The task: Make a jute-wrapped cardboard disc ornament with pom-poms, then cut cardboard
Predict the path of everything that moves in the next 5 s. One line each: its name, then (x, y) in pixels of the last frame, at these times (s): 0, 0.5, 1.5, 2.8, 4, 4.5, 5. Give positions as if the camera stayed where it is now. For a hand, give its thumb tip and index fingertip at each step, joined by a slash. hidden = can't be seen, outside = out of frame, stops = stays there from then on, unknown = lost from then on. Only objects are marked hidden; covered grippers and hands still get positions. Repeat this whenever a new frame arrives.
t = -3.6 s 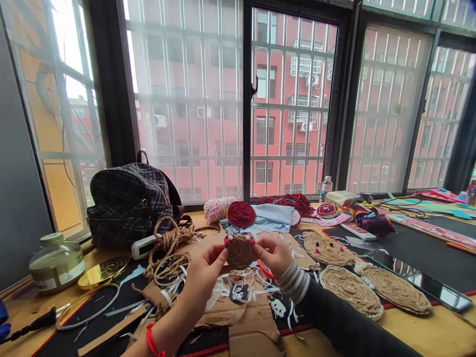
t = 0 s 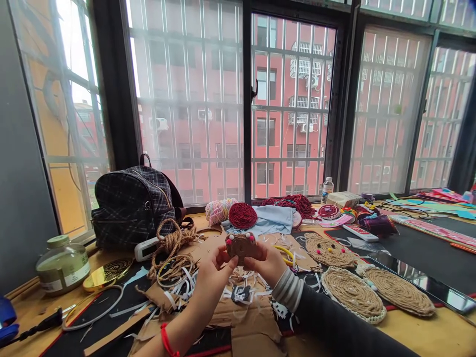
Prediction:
small jute disc with pom-poms: (240, 249) (237, 248) (236, 258) (232, 249) hidden (315, 265) (315, 265)
left hand: (241, 257)/(236, 247) (240, 256)/(236, 246) (238, 252)/(237, 248) (231, 247)/(234, 244) (251, 266)/(252, 266) unknown
right hand: (241, 261)/(240, 247) (251, 244)/(240, 252) (246, 254)/(237, 263) (243, 249)/(241, 255) unknown

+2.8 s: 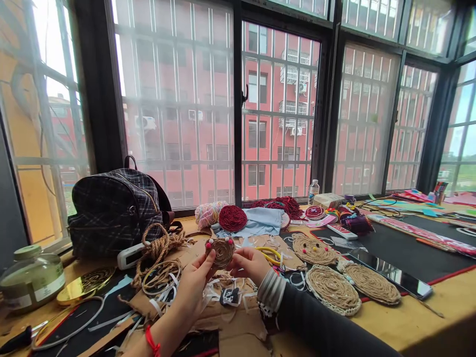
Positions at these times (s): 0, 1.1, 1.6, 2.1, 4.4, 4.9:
small jute disc with pom-poms: (221, 253) hidden (300, 264) stops
left hand: (220, 251)/(223, 248) (239, 269)/(240, 269) unknown

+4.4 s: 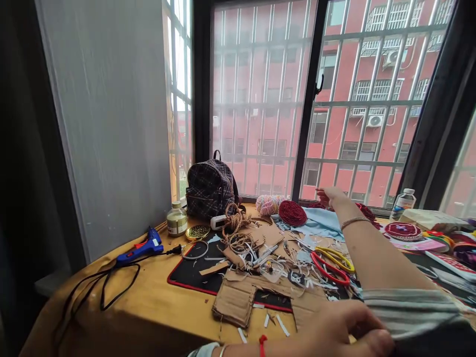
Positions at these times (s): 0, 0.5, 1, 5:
bundle of jute rope: (237, 225) (237, 225) (238, 223) (250, 207)

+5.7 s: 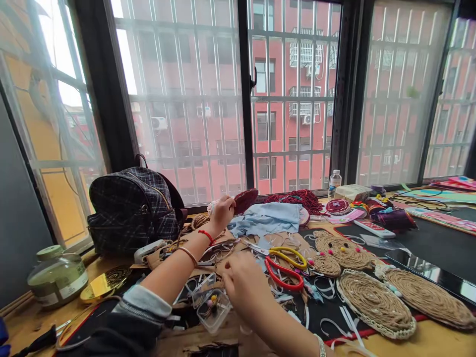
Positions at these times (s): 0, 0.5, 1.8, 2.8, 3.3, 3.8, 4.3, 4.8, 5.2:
dark red yarn ball: (242, 201) (238, 228) (219, 238) (214, 233) (212, 238) (215, 250) (220, 249) (218, 239) (211, 245)
left hand: (235, 207)/(237, 206) (213, 251)/(220, 247) (218, 266)/(221, 241) (216, 272)/(220, 255) (191, 244)/(193, 232) (183, 244)/(194, 234) (185, 254)/(205, 239) (210, 284)/(210, 264) (213, 282)/(211, 275)
right hand: (226, 271)/(225, 267) (247, 232)/(244, 235) (222, 257)/(218, 250) (227, 261)/(224, 244) (234, 242)/(240, 225) (241, 243)/(234, 232) (240, 238)/(237, 240) (214, 266)/(217, 233) (213, 274)/(211, 242)

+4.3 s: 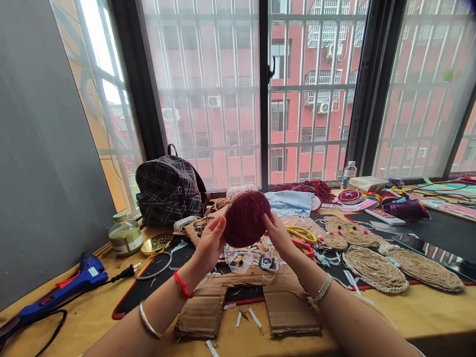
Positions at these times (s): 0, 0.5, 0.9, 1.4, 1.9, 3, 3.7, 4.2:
dark red yarn ball: (246, 219) (248, 209) (242, 213) (241, 217) (242, 215) (243, 200) stops
small clear plastic box: (239, 260) (239, 260) (239, 260) (239, 260) (239, 260) (239, 260) (225, 258) (182, 269)
left hand: (224, 217)/(235, 210) (244, 237)/(242, 225) (246, 237)/(243, 233) (232, 224)/(234, 227) (249, 242)/(249, 224) (253, 246)/(250, 219) (209, 269)/(229, 255) (183, 276)/(186, 263)
right hand: (262, 212)/(258, 214) (247, 225)/(246, 205) (247, 229)/(242, 211) (253, 224)/(247, 215) (259, 218)/(250, 212) (262, 227)/(260, 226) (262, 265)/(255, 255) (256, 242)/(256, 247)

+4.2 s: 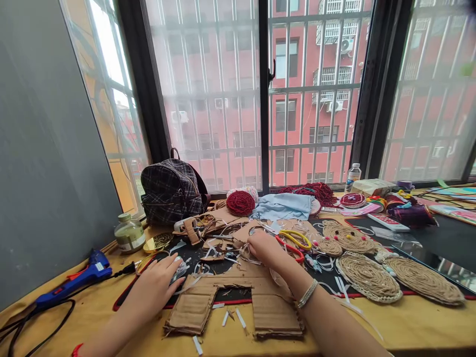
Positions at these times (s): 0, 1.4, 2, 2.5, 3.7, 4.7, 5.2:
cardboard piece with round hole: (292, 228) (292, 228) (292, 228) (292, 228) (283, 214) (261, 225) (229, 181)
thin brown pencil: hidden (263, 209) (268, 205) (249, 242) hidden hidden hidden
right hand: (250, 245)/(250, 250) (270, 225)/(260, 222) (270, 215)/(264, 213) (250, 249)/(245, 235) (288, 206)/(290, 203) (281, 206)/(278, 212) (289, 225)/(291, 217)

